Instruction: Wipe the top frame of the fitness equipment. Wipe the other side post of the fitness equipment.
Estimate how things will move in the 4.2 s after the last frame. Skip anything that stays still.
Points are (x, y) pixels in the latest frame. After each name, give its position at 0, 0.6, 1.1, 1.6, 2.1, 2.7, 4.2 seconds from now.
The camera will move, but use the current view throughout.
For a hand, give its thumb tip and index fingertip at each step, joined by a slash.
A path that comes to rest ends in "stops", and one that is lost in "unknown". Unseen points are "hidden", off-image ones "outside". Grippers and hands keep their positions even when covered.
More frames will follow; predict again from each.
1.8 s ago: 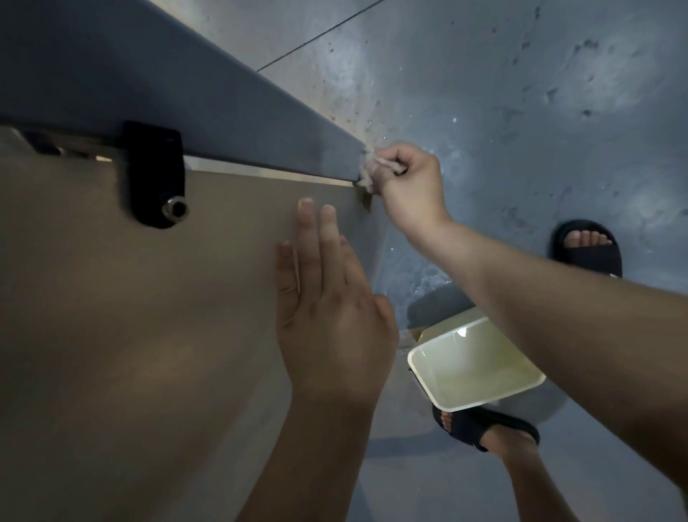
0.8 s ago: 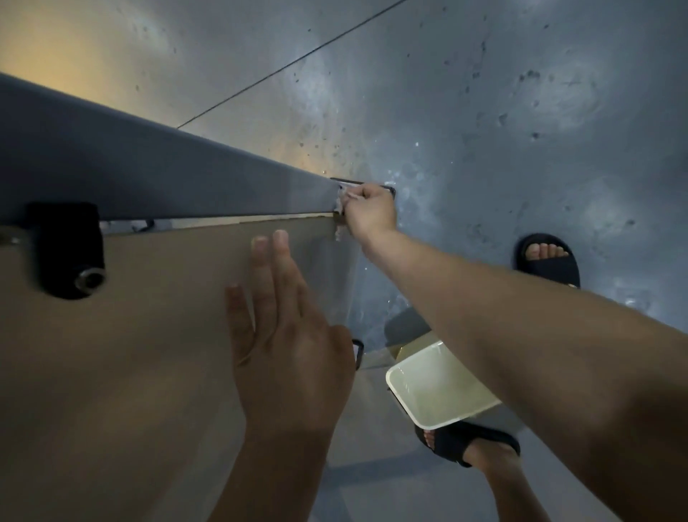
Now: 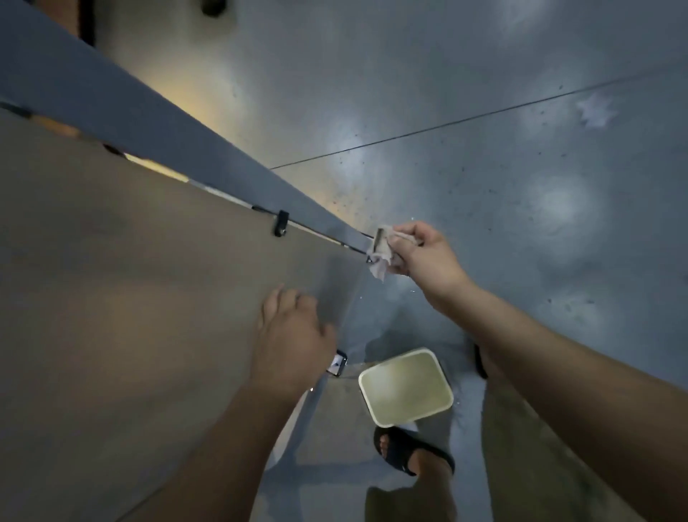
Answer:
white cleaning wipe: (382, 252) (372, 311) (369, 507) outside hidden outside outside
left hand: (318, 323)/(309, 313) (304, 326)/(308, 340) outside unknown
right hand: (392, 241)/(394, 239) (376, 285)/(381, 292) (382, 406)/(412, 442) (408, 417)/(417, 411) outside outside outside

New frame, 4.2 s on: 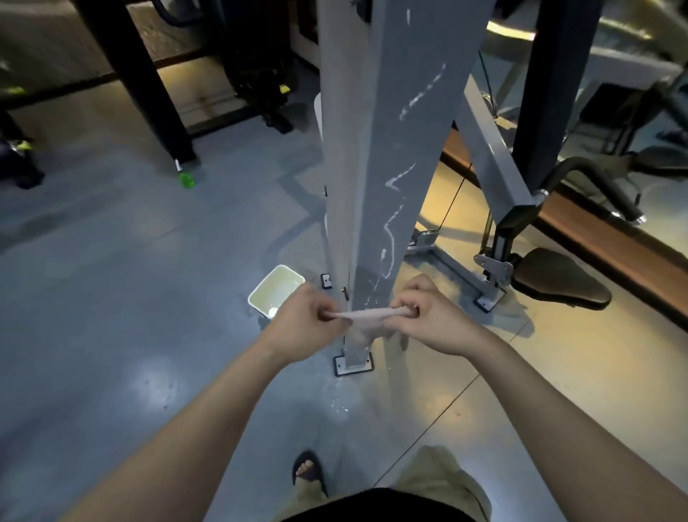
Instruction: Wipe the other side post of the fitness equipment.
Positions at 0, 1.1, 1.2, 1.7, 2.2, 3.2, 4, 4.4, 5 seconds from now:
white cleaning wipe: (370, 322) (454, 198) (462, 166) outside outside outside outside outside outside
left hand: (346, 322)/(332, 332) (427, 171)/(406, 182) (434, 128)/(404, 138) outside outside outside outside outside outside
right hand: (383, 320)/(391, 322) (469, 168)/(464, 185) (486, 122)/(486, 152) outside outside outside outside outside outside

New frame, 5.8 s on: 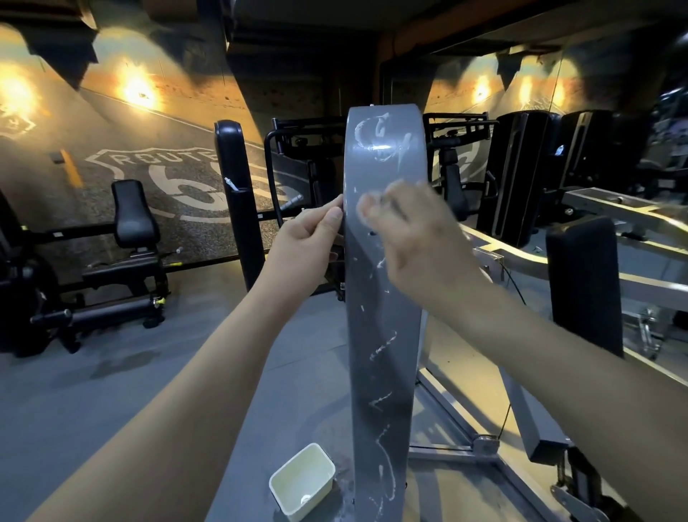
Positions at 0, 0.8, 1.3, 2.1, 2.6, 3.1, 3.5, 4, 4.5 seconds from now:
white cleaning wipe: (371, 207) (400, 235) (417, 218) (365, 180) (355, 186) (352, 263) (359, 290) (374, 271) (397, 247)
left hand: (336, 208)/(351, 193) (333, 223)/(355, 224) (333, 224)/(357, 232) (317, 233)/(352, 223) (303, 246)/(340, 252) (305, 255)/(340, 261) (312, 268)/(347, 270) (323, 245)/(345, 256) (325, 214)/(339, 233)
right hand: (401, 223)/(376, 203) (433, 244)/(401, 228) (442, 222)/(426, 206) (396, 193)/(367, 177) (386, 203)/(359, 182) (378, 260)/(360, 248) (379, 282)/(365, 274) (397, 275)/(378, 264) (423, 254)/(403, 239)

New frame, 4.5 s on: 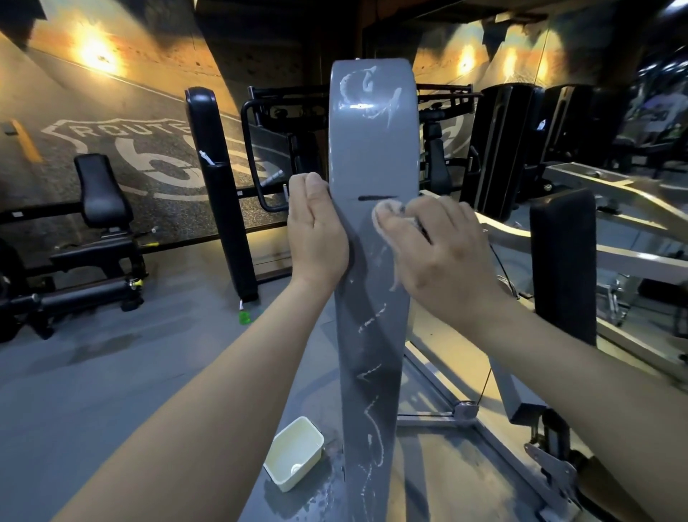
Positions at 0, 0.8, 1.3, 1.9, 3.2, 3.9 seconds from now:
white cleaning wipe: (387, 214) (383, 271) (393, 256) (405, 274) (398, 166) (354, 311)
left hand: (310, 179)/(325, 201) (313, 179)/(343, 194) (316, 182)/(343, 202) (314, 188)/(342, 209) (318, 187)/(340, 207) (307, 294)/(325, 277)
right hand: (415, 221)/(394, 205) (407, 268)/(386, 254) (425, 252)/(395, 245) (411, 278)/(397, 261) (396, 181)/(411, 202) (383, 309)/(358, 296)

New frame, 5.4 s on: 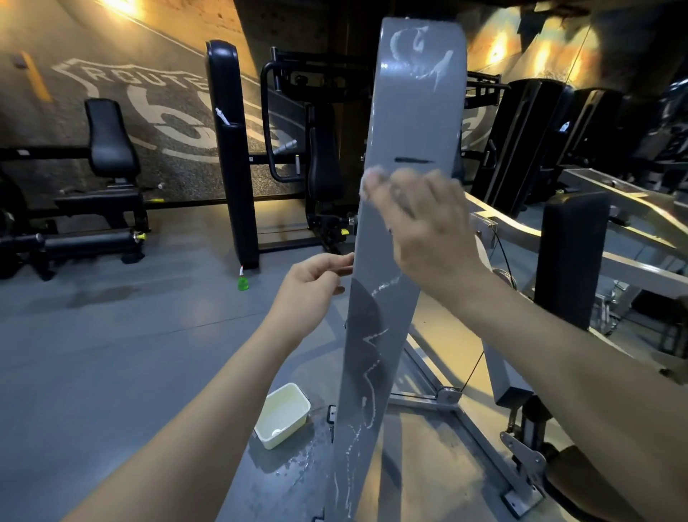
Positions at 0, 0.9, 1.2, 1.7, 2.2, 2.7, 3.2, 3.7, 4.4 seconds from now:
white cleaning wipe: (372, 183) (389, 301) (385, 311) (384, 306) (394, 268) (399, 234) (384, 231) (379, 259) (386, 304)
left hand: (328, 280)/(360, 261) (326, 298)/(352, 261) (353, 297)/(356, 270) (352, 298)/(353, 283) (354, 298)/(354, 278) (347, 301)/(350, 273) (345, 302)/(353, 279) (341, 312)/(364, 290) (334, 334)/(353, 303)
right hand: (411, 196)/(382, 167) (419, 301)/(391, 290) (412, 315)/(388, 300) (416, 304)/(387, 294) (430, 273)/(396, 260) (408, 236)/(398, 238) (421, 240)/(389, 222) (411, 263)/(384, 246) (421, 299)/(389, 291)

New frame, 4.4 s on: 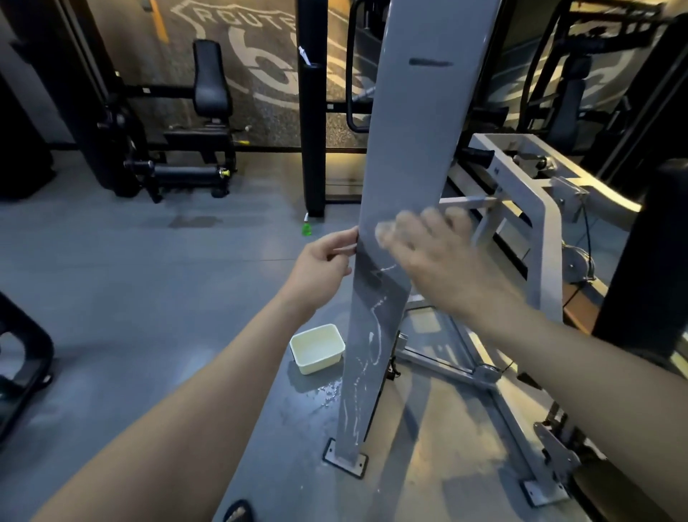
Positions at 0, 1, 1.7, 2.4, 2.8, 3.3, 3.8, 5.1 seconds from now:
white cleaning wipe: (386, 231) (394, 279) (391, 308) (409, 329) (403, 316) (387, 245) (385, 252) (385, 287)
left hand: (337, 258)/(361, 231) (348, 269)/(365, 231) (347, 303)/(351, 274) (383, 327)/(381, 324) (407, 330)/(402, 306) (380, 266)/(383, 247) (376, 275)/(383, 259) (379, 294)/(382, 293)
right hand: (421, 229)/(395, 221) (409, 274)/(397, 271) (407, 322)/(389, 298) (430, 314)/(428, 315) (416, 312)/(408, 311) (424, 252)/(449, 284) (417, 252)/(432, 232) (415, 254)/(418, 237)

